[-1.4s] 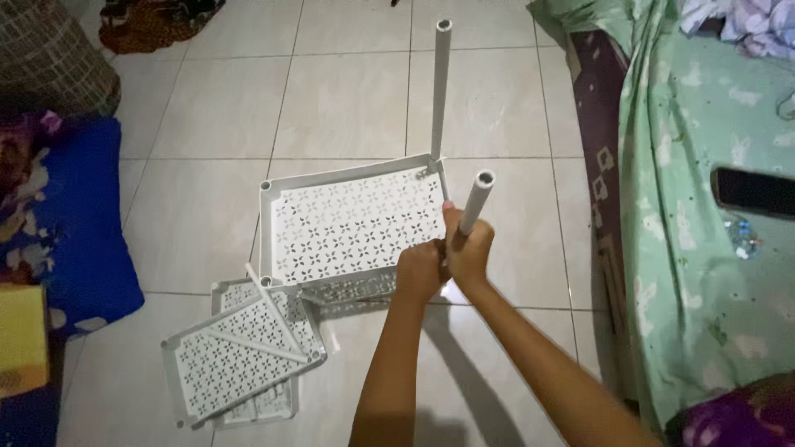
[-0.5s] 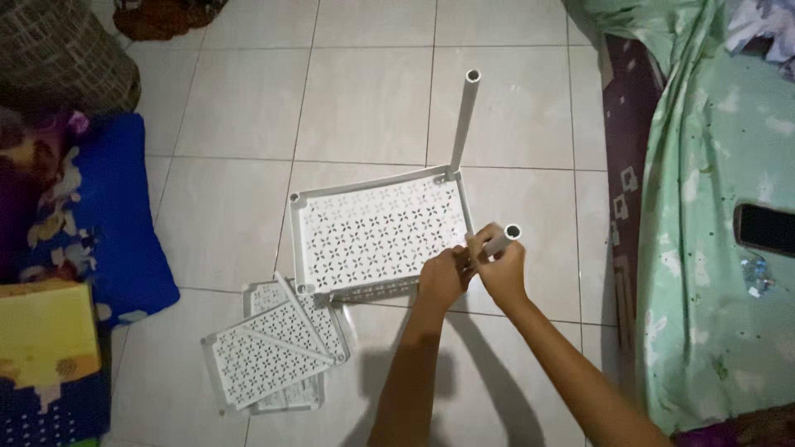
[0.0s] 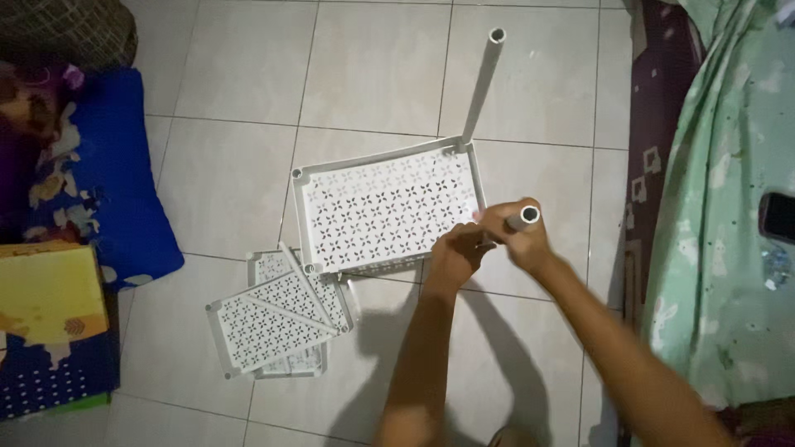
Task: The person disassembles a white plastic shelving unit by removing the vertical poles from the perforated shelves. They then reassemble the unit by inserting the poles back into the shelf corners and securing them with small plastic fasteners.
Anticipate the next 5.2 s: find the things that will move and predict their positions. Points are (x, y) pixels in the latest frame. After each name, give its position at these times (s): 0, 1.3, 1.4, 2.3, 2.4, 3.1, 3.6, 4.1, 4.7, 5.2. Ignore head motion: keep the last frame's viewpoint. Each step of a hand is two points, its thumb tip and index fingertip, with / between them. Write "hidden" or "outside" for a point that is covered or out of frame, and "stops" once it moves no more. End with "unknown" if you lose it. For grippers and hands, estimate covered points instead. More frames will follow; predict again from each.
white plastic pole: (509, 225) (519, 231) (518, 226) (517, 231) (516, 230) (521, 239) (502, 184) (483, 181) (333, 165) (284, 277)
white perforated shelving unit: (389, 207) (394, 214) (394, 213) (394, 211) (391, 210) (396, 210) (391, 216) (395, 240) stops
left hand: (494, 247)/(486, 239) (493, 250)/(487, 243) (497, 251)/(488, 241) (492, 251)/(474, 246) (486, 251)/(483, 247) (488, 256)/(480, 253) (491, 262)/(483, 251) (459, 209)/(472, 196) (353, 209)/(338, 202) (296, 298)/(283, 290)
right hand: (481, 217)/(503, 241) (497, 207)/(508, 245) (483, 221)/(506, 245) (473, 230)/(504, 243) (482, 217)/(497, 242) (485, 225)/(495, 248) (468, 222)/(484, 235) (497, 214)/(479, 225) (477, 141)/(501, 114) (362, 274)/(368, 246)

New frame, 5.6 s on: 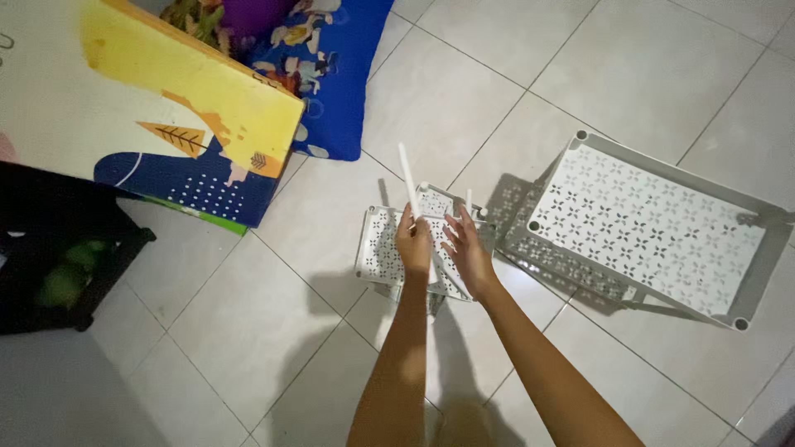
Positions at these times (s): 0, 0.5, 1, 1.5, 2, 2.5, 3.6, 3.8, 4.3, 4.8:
white plastic pole: (415, 205) (414, 237) (471, 196) (471, 196) hidden hidden hidden hidden hidden hidden
white plastic pole: (785, 219) (785, 219) (785, 219) (785, 219) (782, 258) (778, 273) (788, 277) (781, 282) (788, 268) (791, 267)
white perforated shelving unit: (656, 230) (656, 230) (656, 230) (656, 230) (647, 246) (631, 231) (634, 222) (621, 233) (638, 219) (652, 222)
left hand: (422, 223)/(410, 205) (424, 239)/(399, 221) (600, 142)/(578, 97) outside (716, 284)/(713, 233) (711, 292)/(724, 255) (722, 301)/(732, 260) (694, 296)/(726, 260) (722, 294)/(731, 247) (731, 289)/(747, 256)
right hand: (469, 218)/(461, 204) (443, 243)/(441, 233) (632, 176)/(677, 147) outside outside (766, 246)/(747, 277) (776, 242)/(759, 274) (787, 255)/(746, 276) (777, 238)/(760, 266) (780, 238)/(762, 269)

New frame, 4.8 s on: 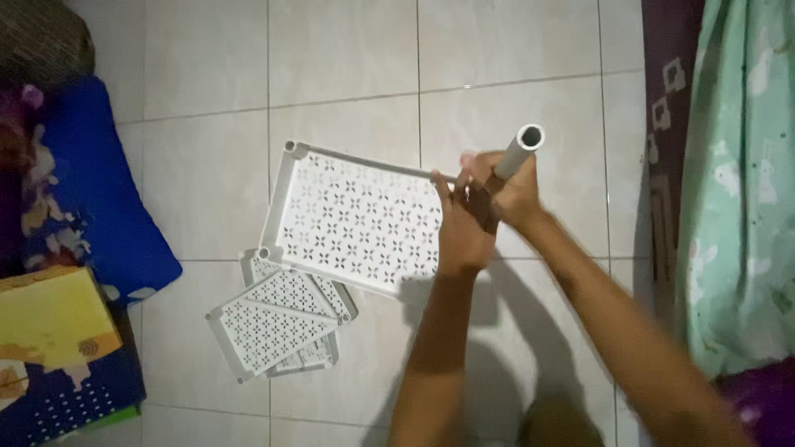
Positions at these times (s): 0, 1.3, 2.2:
white plastic pole: (508, 165) (518, 158) (537, 150)
right hand: (468, 158)/(483, 189) (495, 139)/(496, 188) (496, 137)/(506, 180)

